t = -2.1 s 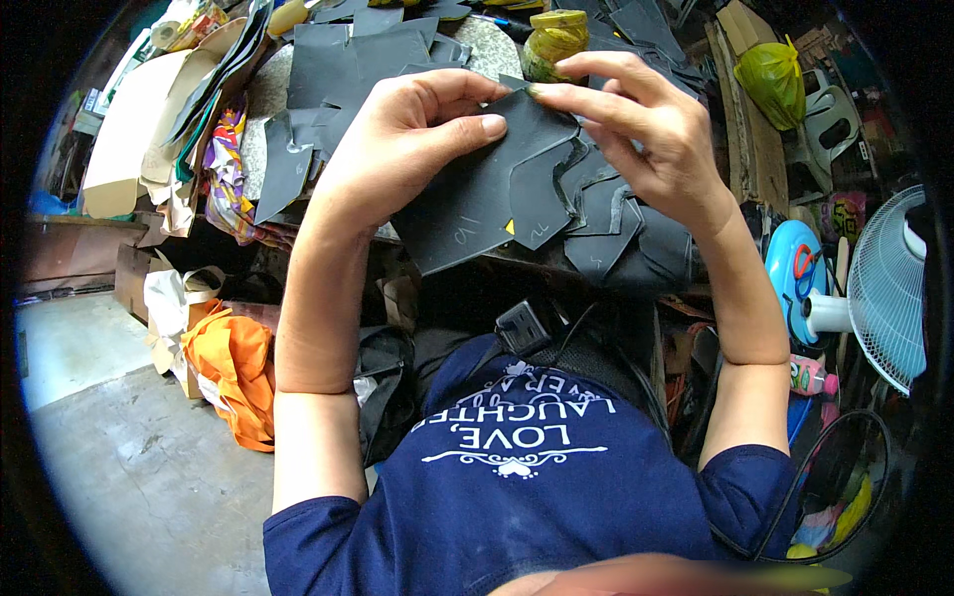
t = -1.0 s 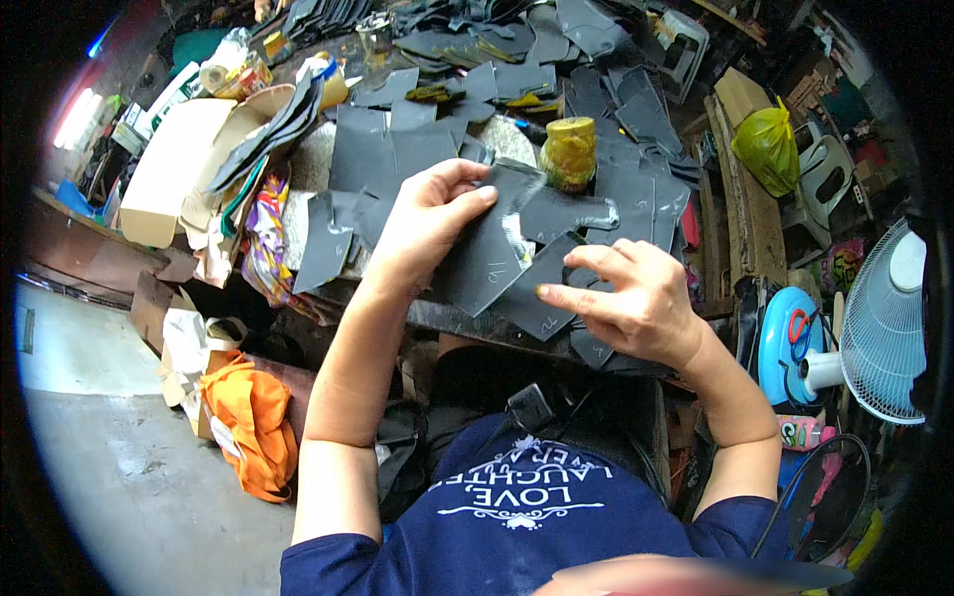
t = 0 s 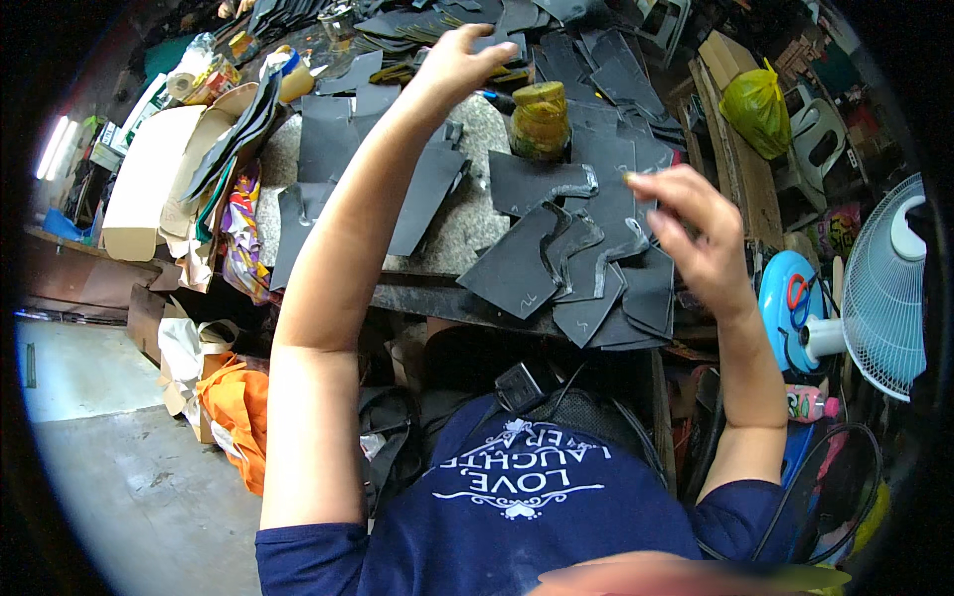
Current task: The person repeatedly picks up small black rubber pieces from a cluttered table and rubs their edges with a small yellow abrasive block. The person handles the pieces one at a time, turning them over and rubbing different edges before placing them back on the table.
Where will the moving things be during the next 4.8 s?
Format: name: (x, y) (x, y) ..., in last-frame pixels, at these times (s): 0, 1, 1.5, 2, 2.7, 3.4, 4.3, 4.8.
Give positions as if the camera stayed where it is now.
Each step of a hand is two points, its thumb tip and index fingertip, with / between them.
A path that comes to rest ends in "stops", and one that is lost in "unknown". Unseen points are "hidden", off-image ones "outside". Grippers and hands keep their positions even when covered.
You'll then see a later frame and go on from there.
black rubber piece marked 48: (426, 191) (415, 194) (410, 195) (461, 198) (466, 267) (461, 270) (303, 243) (300, 255)
left hand: (513, 52)/(493, 39) (504, 74)/(497, 70) (412, 172)/(384, 157) (454, 189)/(419, 165) (476, 216)/(470, 205) (468, 209)/(479, 191) (269, 203)/(254, 197) (539, 101)/(518, 70)
right hand: (651, 214)/(631, 177) (554, 137)/(568, 100) (541, 188)/(546, 155) (538, 207)/(539, 108) (561, 196)/(544, 133) (565, 230)/(528, 205) (572, 248)/(538, 225) (599, 147)/(590, 114)

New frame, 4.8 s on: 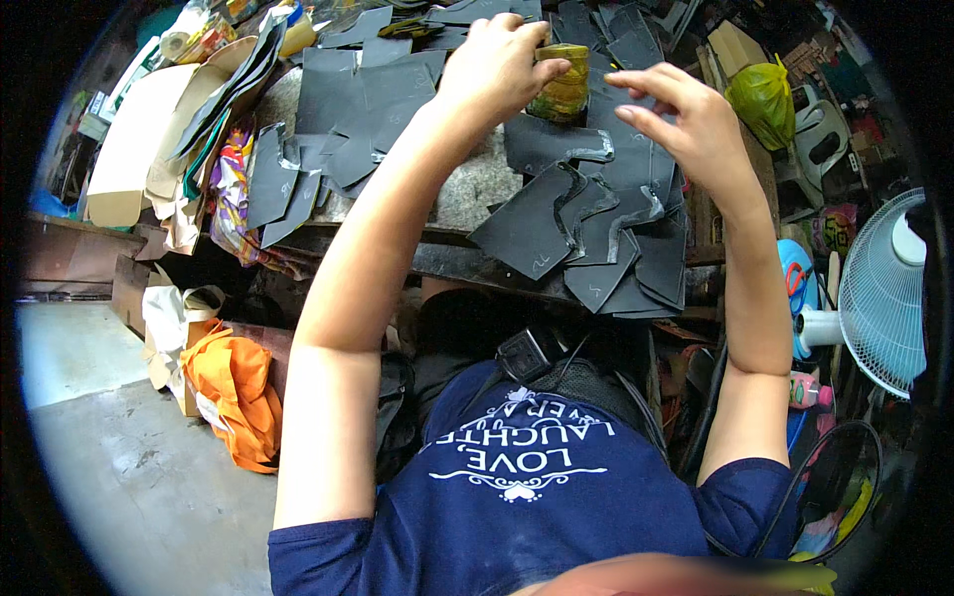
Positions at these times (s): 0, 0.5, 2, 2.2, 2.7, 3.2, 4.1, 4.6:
small notched black rubber piece: hidden hidden (446, 205) (462, 219) (460, 215) (465, 203) (321, 152) (285, 188)
left hand: (560, 63)/(539, 31) (554, 46)/(545, 44) (488, 152)/(482, 130) (504, 177)/(503, 148) (489, 149)/(492, 134) (488, 135)/(490, 120) (315, 101)/(310, 90) (484, 103)/(472, 71)
right hand: (622, 112)/(614, 79) (544, 104)/(560, 72) (586, 145)/(554, 112) (578, 158)/(537, 133) (584, 166)/(540, 148) (545, 176)/(492, 165) (600, 188)/(564, 170) (614, 110)/(607, 76)

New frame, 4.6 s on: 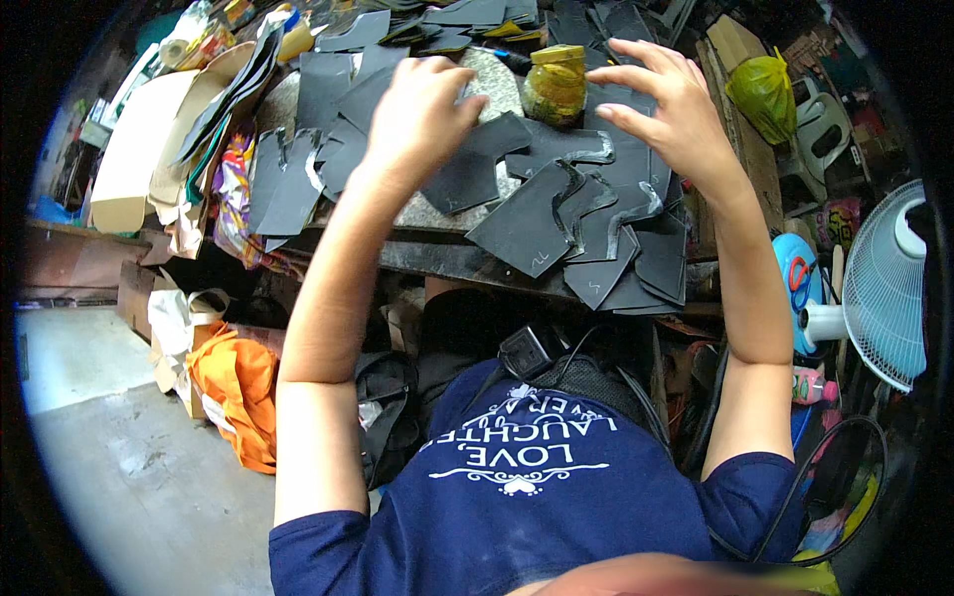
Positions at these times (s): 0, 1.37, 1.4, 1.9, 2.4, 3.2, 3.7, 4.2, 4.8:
black rubber piece marked 7: (473, 168) (474, 170) (477, 176) (479, 229) (477, 217) (472, 205) (409, 194) (352, 179) (352, 179)
left hand: (481, 103)/(468, 71) (474, 129)/(472, 106) (481, 138)/(484, 113) (497, 185)/(514, 155) (492, 172)/(511, 141) (483, 155)/(500, 124) (402, 159)/(395, 130) (503, 87)/(474, 11) (568, 91)/(572, 35)
right hand: (610, 106)/(602, 72) (586, 115)/(576, 80) (588, 116)/(563, 80) (637, 153)/(546, 139) (647, 215)/(560, 141) (631, 293)/(544, 171) (600, 273)/(561, 198) (606, 97)/(622, 18) (596, 71)/(612, 18)

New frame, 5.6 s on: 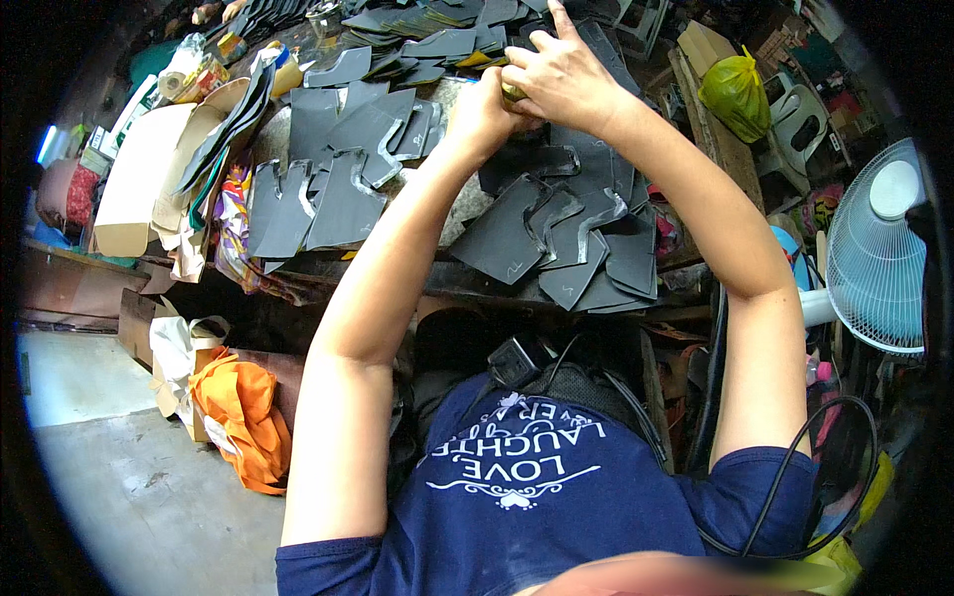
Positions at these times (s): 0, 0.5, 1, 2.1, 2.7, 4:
left hand: (537, 123)/(509, 79) (533, 123)/(495, 67) (532, 121)/(486, 64) (145, 505)/(80, 495) (251, 336)/(229, 309) (252, 332)/(229, 302)
right hand: (520, 95)/(497, 61) (553, 87)/(539, 75) (548, 47)/(517, 65) (781, 196)/(746, 142) (739, 236)/(721, 185) (697, 273)/(696, 246)

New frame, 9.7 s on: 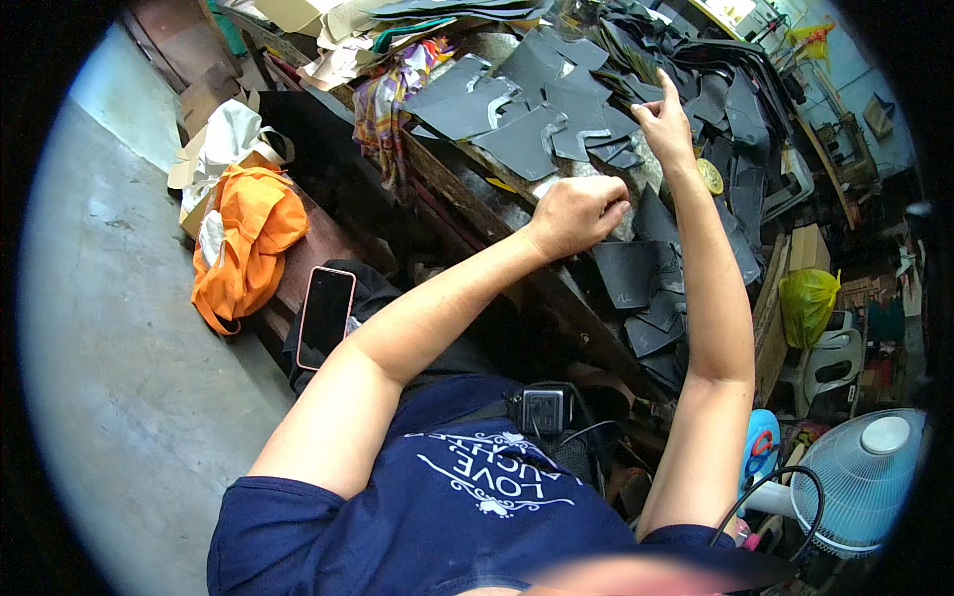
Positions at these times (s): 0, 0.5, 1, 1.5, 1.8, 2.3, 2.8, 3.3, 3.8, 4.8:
black rubber piece marked 7: (520, 145) (520, 145) (520, 145) (520, 145) (520, 145) (520, 145) (520, 145) (520, 145) (520, 145) (599, 258)
long black rubber piece: hidden hidden hidden hidden hidden (624, 54) (677, 114) (670, 192) (709, 195) (721, 201)
left hand: (627, 207)/(622, 199) (625, 209)/(618, 201) (627, 216)/(621, 206) (628, 214)/(621, 204) (629, 213)/(621, 204) (629, 214)/(620, 205) (623, 211)/(616, 199) (645, 178)/(644, 166) (628, 152)/(619, 153) (618, 227)/(627, 198)
right hand: (632, 104)/(661, 70) (630, 125)/(648, 77) (656, 153)/(656, 100) (598, 91)/(617, 58) (610, 92)/(639, 56) (675, 54)/(725, 44) (750, 99)/(791, 87) (744, 168)/(776, 147) (701, 225)/(706, 204) (704, 226)/(712, 203)

